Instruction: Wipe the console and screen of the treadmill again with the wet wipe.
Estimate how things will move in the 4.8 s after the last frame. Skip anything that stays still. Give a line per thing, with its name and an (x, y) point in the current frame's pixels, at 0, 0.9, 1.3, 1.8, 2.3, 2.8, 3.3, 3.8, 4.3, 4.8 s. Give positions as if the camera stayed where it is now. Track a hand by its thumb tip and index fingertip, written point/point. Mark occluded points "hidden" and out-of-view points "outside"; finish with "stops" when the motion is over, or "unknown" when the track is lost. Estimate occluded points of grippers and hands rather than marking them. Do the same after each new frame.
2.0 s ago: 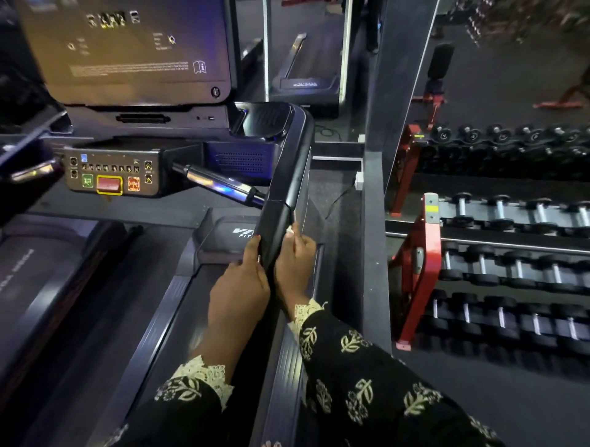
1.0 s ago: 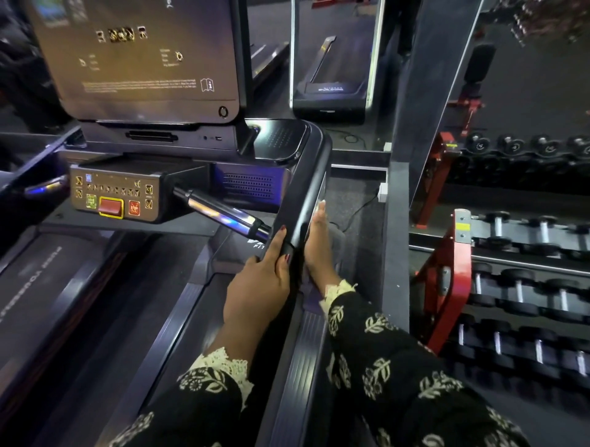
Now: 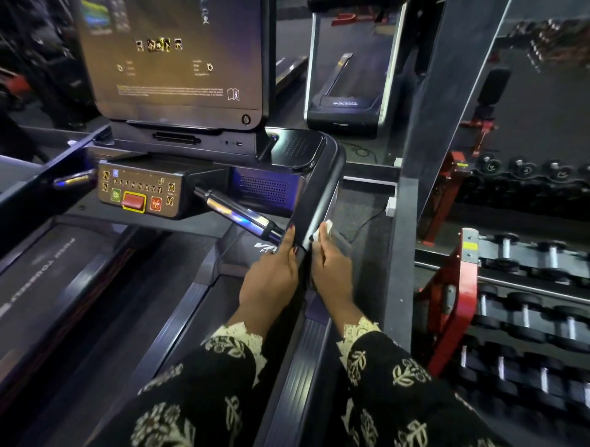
white wet wipe: (324, 229) (198, 412) (132, 440) (81, 390) (148, 220) (193, 160) (223, 164) (194, 157) (192, 160) (206, 161)
left hand: (292, 248)/(291, 220) (190, 407)/(211, 415) outside (63, 389)/(73, 379) (133, 224)/(134, 219) (155, 165)/(172, 160) (155, 159)/(177, 163) (165, 160)/(179, 162) (154, 152)/(157, 161) (124, 155)/(156, 160)
right hand: (314, 240)/(322, 221) (195, 446)/(191, 399) (146, 445)/(146, 427) (73, 405)/(85, 378) (147, 222)/(155, 210) (195, 167)/(199, 152) (195, 172)/(219, 172) (176, 154)/(196, 166) (169, 160)/(192, 173) (177, 161)/(201, 171)

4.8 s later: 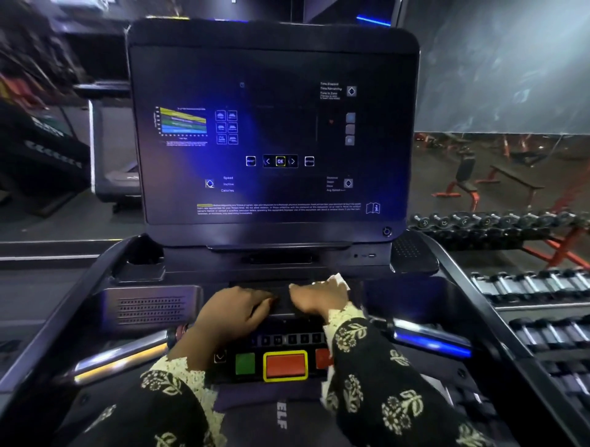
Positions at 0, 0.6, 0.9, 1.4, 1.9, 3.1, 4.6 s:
white wet wipe: (336, 281) (318, 285) (250, 286) (252, 288) (277, 295) (290, 300) (295, 338)
left hand: (272, 302)/(278, 293) (226, 300)/(228, 302) (197, 294)/(203, 276) (192, 286)/(214, 281) (223, 298)/(232, 295) stops
right hand: (301, 289)/(315, 292) (282, 290)/(303, 290) (219, 294)/(221, 295) (241, 293)/(246, 303) (254, 313)/(269, 310) (279, 326)/(284, 299) (286, 373)/(287, 323)

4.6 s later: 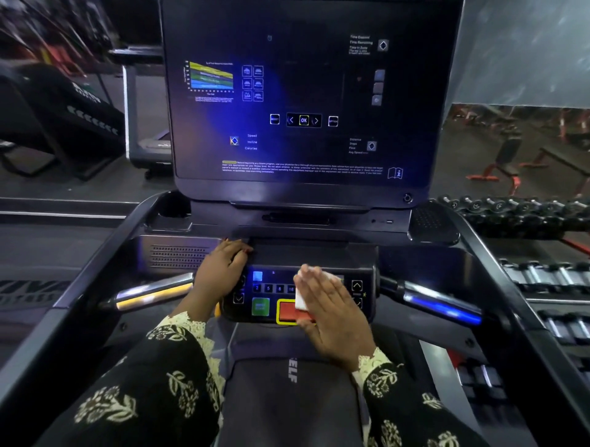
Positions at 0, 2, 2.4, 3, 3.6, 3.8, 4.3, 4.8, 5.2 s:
white wet wipe: (307, 288) (380, 308) (323, 314) (238, 324) (282, 303) (310, 269) (328, 202) (255, 196) (227, 201)
left hand: (244, 250)/(251, 249) (254, 255)/(250, 260) (257, 253)/(253, 262) (258, 249)/(256, 256) (259, 250)/(253, 255) (262, 250)/(252, 254) (270, 244)/(265, 245) (254, 227)/(253, 231) (246, 232)/(241, 222)
right hand: (297, 318)/(301, 275) (373, 298)/(383, 303) unknown

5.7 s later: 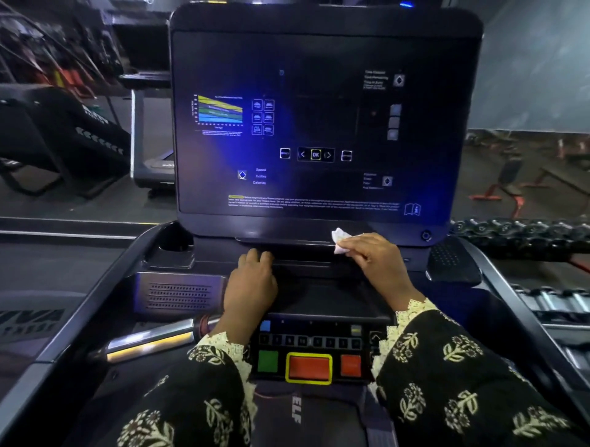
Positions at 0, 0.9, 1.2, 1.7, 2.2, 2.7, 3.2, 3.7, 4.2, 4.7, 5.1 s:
white wet wipe: (340, 241) (451, 227) (455, 228) (459, 191) (453, 190) (448, 165) (459, 131) (468, 101) (471, 49) (470, 11) (451, 13)
left hand: (267, 271)/(267, 258) (360, 258)/(371, 224) (376, 241)/(385, 203) (379, 223)/(392, 190) (378, 177)/(386, 145) (381, 143)/(398, 107) (386, 132)/(398, 95) (388, 116)/(393, 77) (391, 84)/(396, 40) (389, 85)/(393, 41) (372, 74)/(357, 31)
right hand: (351, 255)/(342, 242) (442, 229)/(449, 228) (449, 217)/(444, 227) (435, 189)/(460, 184) (432, 190)/(464, 183) (418, 164)/(469, 157) (442, 119)/(464, 128) (449, 92)/(465, 104) (443, 49)/(490, 31) outside/(466, 22) (427, 23)/outside

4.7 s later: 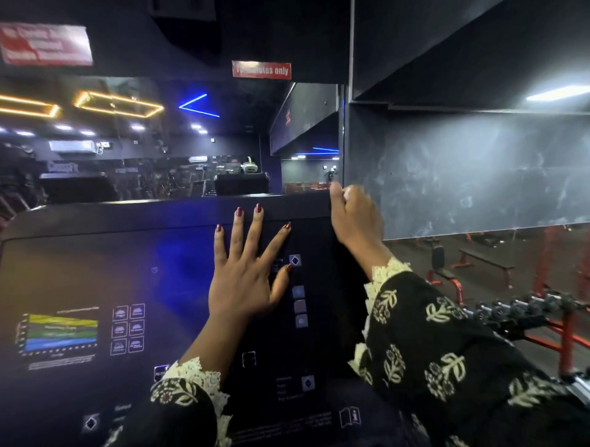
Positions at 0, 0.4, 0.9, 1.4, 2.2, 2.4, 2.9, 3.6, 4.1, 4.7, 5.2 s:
white wet wipe: (347, 193) (330, 196) (318, 203) (307, 211) (273, 199) (256, 208) (194, 200) (191, 207) (188, 211) (140, 212) (99, 212)
left hand: (286, 265)/(280, 224) (265, 257)/(241, 217) (253, 258)/(242, 219) (240, 255)/(220, 214) (226, 260)/(204, 218) (215, 269)/(200, 224) (173, 262)/(165, 218) (154, 270)/(140, 224) (120, 269)/(117, 224) (81, 280)/(75, 235) (68, 281)/(57, 238)
right hand: (336, 185)/(347, 198) (309, 207)/(334, 182) (274, 173)/(297, 198) (275, 239)/(303, 197) (242, 220)/(263, 187) (218, 242)/(248, 196) (178, 201)/(201, 202) (164, 183)/(200, 201) (148, 251)/(183, 210) (96, 194)/(129, 206) (74, 260)/(91, 213)

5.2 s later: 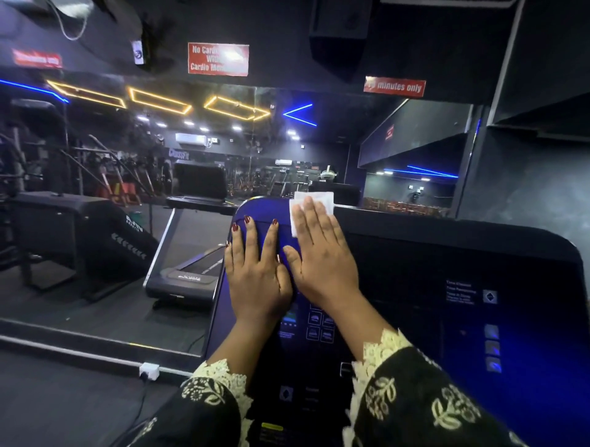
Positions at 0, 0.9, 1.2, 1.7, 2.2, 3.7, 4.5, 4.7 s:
white wet wipe: (312, 210) (262, 202) (250, 208) (229, 217) hidden (191, 430) (243, 333) (217, 393)
left hand: (279, 264)/(272, 225) (241, 266)/(228, 233) (231, 263)/(217, 233) (184, 249)/(194, 239) (199, 233)/(222, 242) (223, 327)/(232, 313) (191, 345)/(217, 333) (188, 348)/(217, 338)
right hand: (288, 247)/(302, 209) (245, 222)/(258, 194) (225, 218)/(237, 215) (215, 251)/(229, 224) (199, 290)/(217, 279) outside/(182, 442) (235, 424)/(227, 357) outside/(213, 404)

